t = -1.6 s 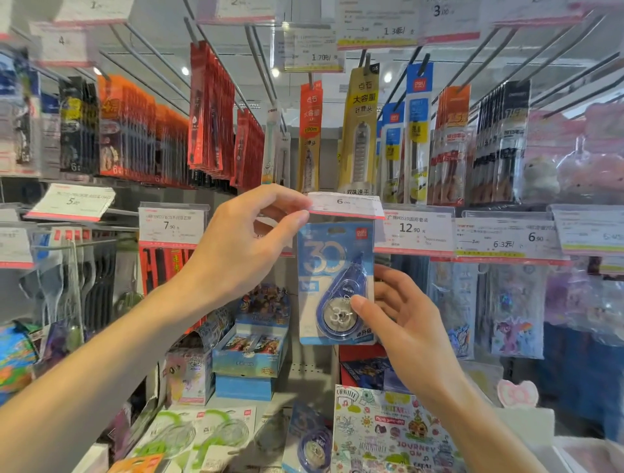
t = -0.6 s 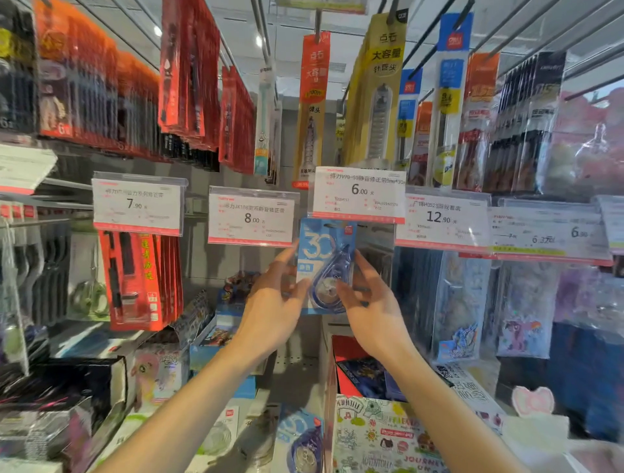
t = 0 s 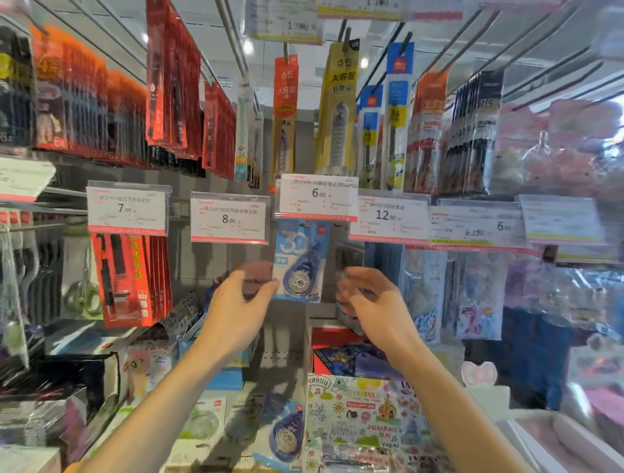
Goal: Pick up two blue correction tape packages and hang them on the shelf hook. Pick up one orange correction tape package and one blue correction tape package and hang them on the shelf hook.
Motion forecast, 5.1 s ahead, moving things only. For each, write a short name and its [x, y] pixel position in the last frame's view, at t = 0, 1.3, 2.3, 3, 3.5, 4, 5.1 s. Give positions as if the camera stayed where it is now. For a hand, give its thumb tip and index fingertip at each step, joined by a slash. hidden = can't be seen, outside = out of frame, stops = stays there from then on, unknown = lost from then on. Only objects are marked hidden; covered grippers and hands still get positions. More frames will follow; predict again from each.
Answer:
blue correction tape package: [281, 431] [281, 431] [239, 428] [231, 432] [226, 419] [223, 417] [289, 330]
orange correction tape package: outside outside outside [115, 465] [109, 462] [124, 437] [161, 333]
left hand: [272, 278]/[272, 266] [109, 375]/[114, 363] [137, 453]/[159, 426] [136, 446]/[146, 421] [142, 453]/[114, 442] [149, 442]/[153, 394] [192, 344]/[174, 294]
right hand: [346, 285]/[344, 273] [223, 370]/[219, 366] [218, 446]/[249, 405] [210, 445]/[244, 404] [200, 446]/[235, 391] [202, 438]/[232, 388] [289, 348]/[299, 310]

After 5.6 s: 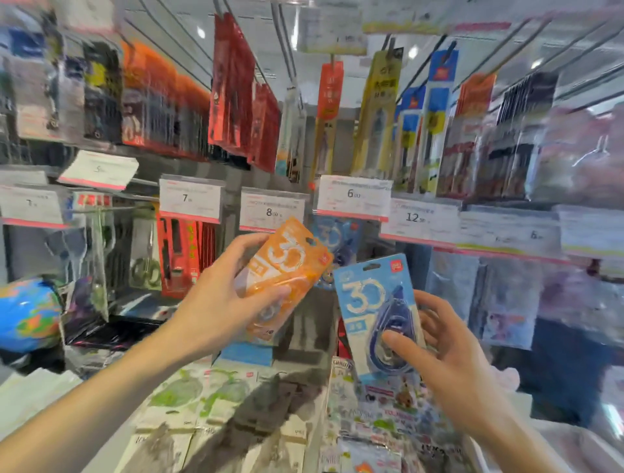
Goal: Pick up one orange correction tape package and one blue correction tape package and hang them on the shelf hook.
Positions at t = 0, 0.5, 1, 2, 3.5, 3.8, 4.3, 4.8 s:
blue correction tape package: [379, 317] [364, 301] [340, 267] [331, 258] [318, 251] [318, 251] hidden hidden
orange correction tape package: [281, 279] [276, 230] [272, 224] [262, 240] [358, 290] [354, 284] [342, 266] [341, 271]
left hand: [292, 288]/[280, 237] [287, 242]/[271, 185] [278, 238]/[267, 182] [265, 245]/[245, 213] [320, 224]/[315, 191] [316, 193]/[320, 184] [314, 194]/[318, 189] [306, 214]/[310, 201]
right hand: [390, 341]/[400, 299] [374, 318]/[386, 281] [345, 282]/[367, 250] [337, 259]/[356, 239] [373, 306]/[382, 275] [370, 303]/[378, 268] [358, 279]/[365, 247] [357, 278]/[365, 252]

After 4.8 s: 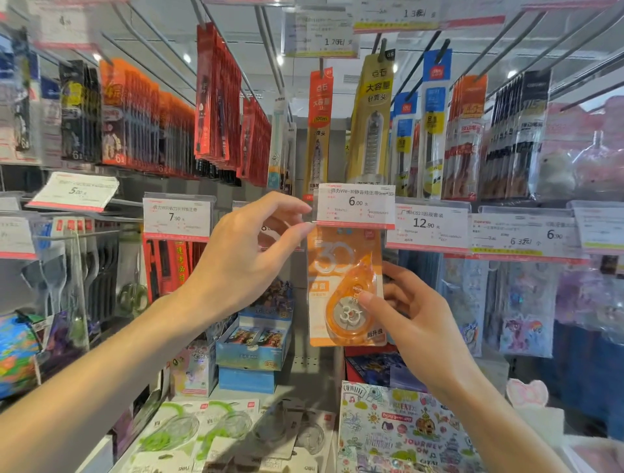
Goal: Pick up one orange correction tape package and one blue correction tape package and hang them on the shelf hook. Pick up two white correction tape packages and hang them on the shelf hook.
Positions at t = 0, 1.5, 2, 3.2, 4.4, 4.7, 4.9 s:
orange correction tape package: [346, 285] [338, 272] [338, 263] stops
left hand: [306, 224]/[309, 211] [319, 263]/[310, 244] [308, 278]/[308, 263] [104, 390]/[123, 379] [230, 463]/[225, 426] outside [227, 465]/[208, 466]
right hand: [365, 292]/[371, 262] [349, 259]/[358, 248] [375, 277]/[377, 267] [261, 403]/[256, 395] [260, 419]/[294, 412] [261, 418]/[291, 404] [263, 419]/[295, 397]

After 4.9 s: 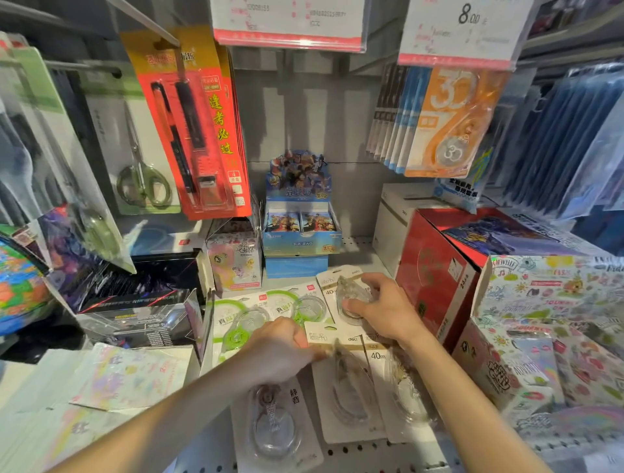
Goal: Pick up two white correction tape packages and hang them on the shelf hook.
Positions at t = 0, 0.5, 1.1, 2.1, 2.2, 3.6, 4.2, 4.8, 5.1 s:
white correction tape package: [349, 297] [349, 302] [335, 305] [510, 204] [530, 194] [465, 143] [455, 134] [392, 146] [368, 147]
white correction tape package: [345, 383] [293, 327] [282, 309] [420, 205] [457, 193] outside outside [503, 62] [474, 120]
8.00 price tag: [466, 23] [466, 23] [466, 23] [466, 23] [466, 23] outside outside [447, 25] [447, 25]
left hand: [327, 346]/[303, 351] [295, 312]/[273, 303] [280, 309]/[272, 294] [372, 231]/[369, 175] [388, 222]/[384, 166] [389, 103]/[359, 8] [376, 100]/outside [374, 135]/[331, 59] [366, 173]/[330, 114]
right hand: [342, 301]/[364, 277] [353, 298]/[358, 287] [329, 309]/[342, 295] [504, 224]/[521, 186] [523, 212]/[538, 174] [465, 155]/[467, 129] [459, 143]/[464, 111] [403, 138]/[423, 94] [394, 150]/[394, 141]

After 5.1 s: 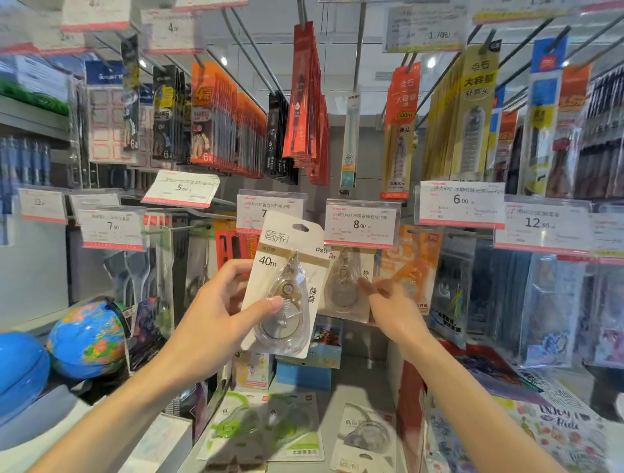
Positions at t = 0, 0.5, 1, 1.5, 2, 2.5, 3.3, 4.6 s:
white correction tape package: [346, 281] [342, 267] [337, 254] stops
white correction tape package: [285, 286] [342, 314] [378, 317] [381, 304] [360, 279] [356, 284] [350, 276] [344, 266]
8.00 price tag: [361, 224] [361, 224] [361, 224] [364, 210] [363, 208] [362, 225] stops
left hand: [280, 300]/[273, 269] [336, 327]/[331, 298] [328, 277]/[326, 272] [330, 198]/[329, 214] [327, 194]/[328, 214] [323, 274]/[324, 274] [348, 270]/[333, 237] [223, 402]/[222, 392]
right hand: [364, 285]/[372, 278] [370, 319]/[366, 310] [393, 331]/[400, 298] [397, 324]/[403, 292] [373, 297]/[383, 266] [366, 296]/[384, 253] [356, 281]/[371, 247] [338, 426]/[333, 413]

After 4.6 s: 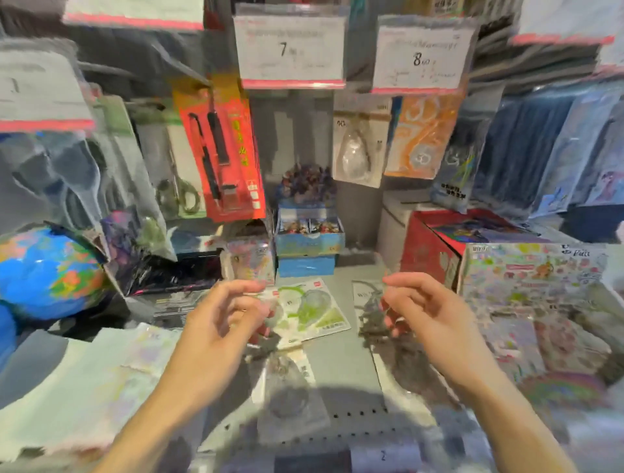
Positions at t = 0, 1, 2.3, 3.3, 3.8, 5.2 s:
white correction tape package: [286, 390] [288, 375] [333, 323] [280, 238] [391, 194] [422, 90]
white correction tape package: [409, 375] [409, 375] [396, 357] [366, 263] [517, 171] [449, 136]
8.00 price tag: [422, 57] [422, 57] [422, 57] [422, 57] [422, 57] [444, 31]
left hand: [272, 302]/[267, 293] [278, 362]/[263, 303] [327, 328]/[323, 308] [269, 252]/[266, 212] [350, 209]/[347, 161] [346, 135]/[340, 67]
right hand: [388, 297]/[383, 287] [305, 372]/[310, 339] [389, 356]/[408, 358] [371, 276]/[389, 237] [470, 190]/[488, 146] [415, 143]/[433, 102]

